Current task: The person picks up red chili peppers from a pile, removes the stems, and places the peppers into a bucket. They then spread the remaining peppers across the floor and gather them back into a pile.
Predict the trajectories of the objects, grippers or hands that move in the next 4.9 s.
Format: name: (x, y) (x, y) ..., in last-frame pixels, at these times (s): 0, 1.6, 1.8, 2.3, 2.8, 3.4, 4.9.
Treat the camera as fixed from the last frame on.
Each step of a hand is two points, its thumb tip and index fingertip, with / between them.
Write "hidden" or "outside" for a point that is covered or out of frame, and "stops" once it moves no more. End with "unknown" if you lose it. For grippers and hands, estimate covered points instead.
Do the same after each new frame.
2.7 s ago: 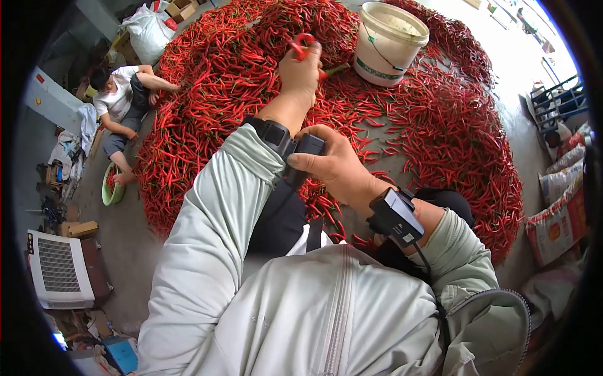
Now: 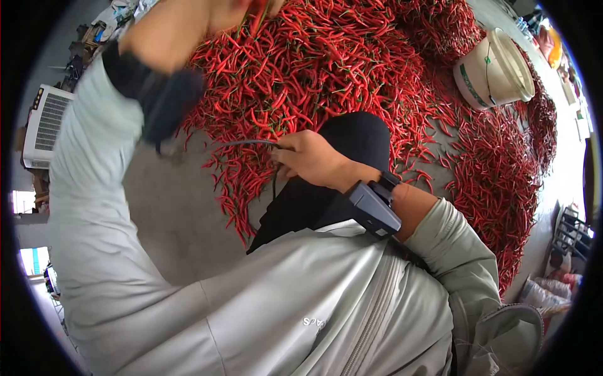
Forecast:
bunch of red chili peppers with a curled one: (256, 8) (149, 66) (296, 29) (360, 88) (372, 84) (398, 96) (436, 105)
left hand: (290, 17)/(278, 26) (156, 62)/(151, 68) (308, 41)/(296, 47) (366, 79)/(366, 90) (375, 68)/(373, 86) (408, 97)/(405, 105) (424, 74)/(428, 75)
right hand: (277, 156)/(280, 163) (457, 72)/(450, 65) (459, 89)/(454, 83) (381, 115)/(376, 108) (395, 121)/(392, 119) (424, 108)/(412, 96) (439, 108)/(435, 94)

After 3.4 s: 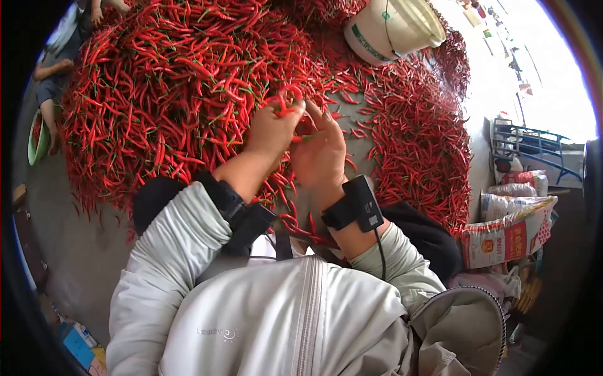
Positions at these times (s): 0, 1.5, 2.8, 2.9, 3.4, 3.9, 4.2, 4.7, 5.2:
bunch of red chili peppers with a curled one: (290, 108) (341, 102) hidden hidden hidden hidden hidden hidden hidden
left hand: (303, 104)/(301, 114) (319, 68)/(322, 64) (277, 87)/(278, 82) (275, 87)/(279, 82) (268, 94)/(270, 90) (273, 96)/(275, 93) (272, 100)/(274, 96) (275, 100)/(277, 95) (286, 108)/(287, 104)
right hand: (328, 115)/(308, 100) (347, 109)/(338, 87) (394, 63)/(395, 59) (350, 94)/(352, 87) (325, 144)/(327, 126) (362, 146)/(361, 137) (302, 156)/(306, 135) (367, 160)/(365, 158) (371, 140)/(373, 140)

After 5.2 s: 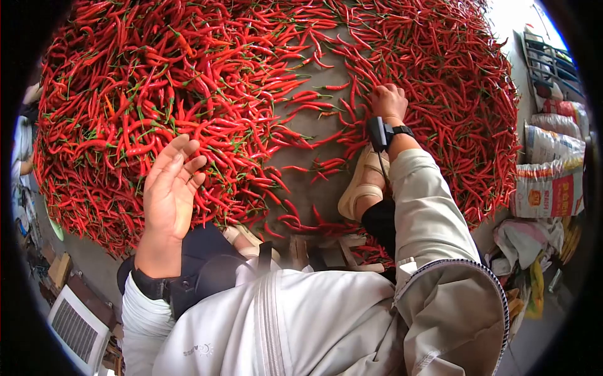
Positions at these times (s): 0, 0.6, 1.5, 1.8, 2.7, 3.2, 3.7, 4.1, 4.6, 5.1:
handful of red chili peppers: hidden (187, 185) (180, 188) (178, 189) (180, 196) (184, 189) (180, 197) (186, 195) (193, 193) (200, 188)
left hand: (177, 158)/(186, 137) (168, 160)/(185, 156) (190, 162)/(210, 148) (155, 162)/(168, 155) (160, 158)/(176, 155) (166, 150)/(181, 148) (157, 158)/(172, 151) unknown
right hand: (372, 91)/(377, 91) (268, 140)/(268, 132) (204, 178)/(203, 171) (226, 154)/(220, 142) (368, 101)/(367, 92) (308, 94)/(307, 78) (319, 105)/(320, 88) (264, 152)/(254, 135) (313, 133)/(305, 116) (360, 95)/(362, 91)

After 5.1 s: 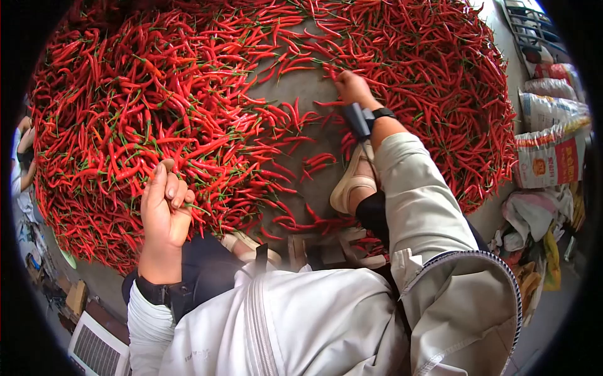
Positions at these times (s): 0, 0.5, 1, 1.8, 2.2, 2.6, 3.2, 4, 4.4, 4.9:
handful of red chili peppers: (179, 201) (178, 204) (179, 200) (179, 199) (175, 202) (186, 207) (177, 205) (172, 206) (177, 211) (168, 213)
left hand: (157, 166)/(170, 160) (155, 167)/(169, 162) (155, 165)/(169, 160) (156, 163)/(168, 160) (156, 167)/(168, 162) (171, 172)/(180, 161) (153, 168)/(164, 190) (144, 172)/(155, 191) (150, 175)/(168, 167) (147, 181)/(160, 171)
right hand: (336, 85)/(338, 81) (343, 92)/(342, 85) (334, 118)/(329, 114) (359, 55)/(361, 54) (372, 70)/(373, 68) (209, 131)/(207, 122) (287, 122)/(290, 107) (456, 74)/(456, 69) (304, 117)/(294, 102) (328, 108)/(318, 96)

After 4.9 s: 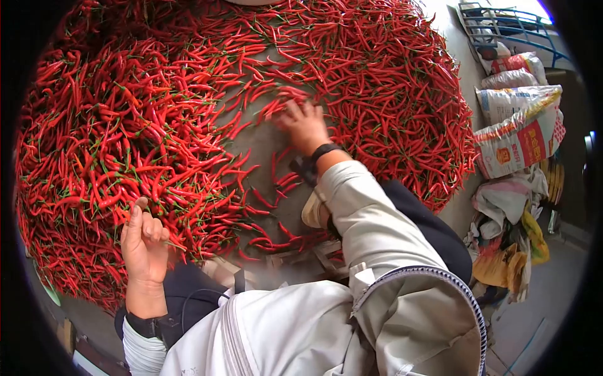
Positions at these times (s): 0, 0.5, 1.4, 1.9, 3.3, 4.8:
handful of red chili peppers: (154, 237) (148, 241) (147, 231) (150, 230) hidden (134, 232)
left hand: (132, 207)/(144, 197) (129, 211)/(137, 196) (142, 205)/(142, 195) (144, 205)/(146, 193) (126, 207)/(140, 201) (122, 207)/(133, 208)
right hand: (292, 131)/(282, 120) (215, 165)/(204, 149) (318, 107)/(320, 104) (340, 84)/(338, 83) (122, 213)/(115, 189) (207, 127)/(199, 120)

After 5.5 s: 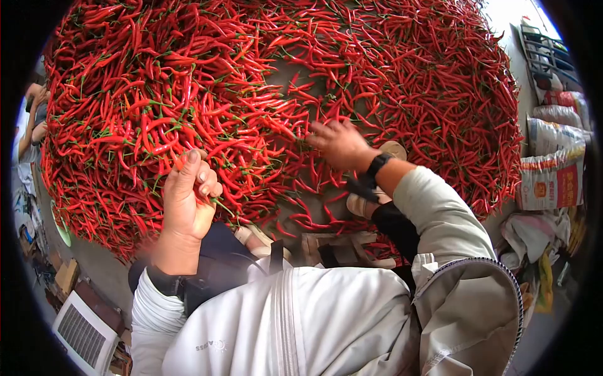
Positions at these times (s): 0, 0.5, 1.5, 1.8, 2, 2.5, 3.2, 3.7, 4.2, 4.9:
handful of red chili peppers: (196, 184) (209, 174) (202, 182) (202, 181) (202, 180) (203, 182) (212, 171) (209, 172) (215, 182) (214, 179)
left hand: (189, 152)/(201, 154) (201, 143)/(212, 146) (195, 149)/(205, 152) (193, 149)/(205, 150) (194, 150)/(205, 150) (196, 150)/(205, 153) (234, 159)/(232, 153) (196, 153)/(199, 150) (213, 151)/(216, 150) (208, 146)/(214, 147)
right hand: (331, 154)/(313, 140) (368, 64)/(366, 47) (349, 180)/(340, 176) (366, 139)/(369, 136) (348, 118)/(358, 120) (339, 129)/(339, 127) (235, 175)/(223, 144) (318, 77)/(320, 74) (288, 99)/(289, 96) (371, 91)/(378, 72)

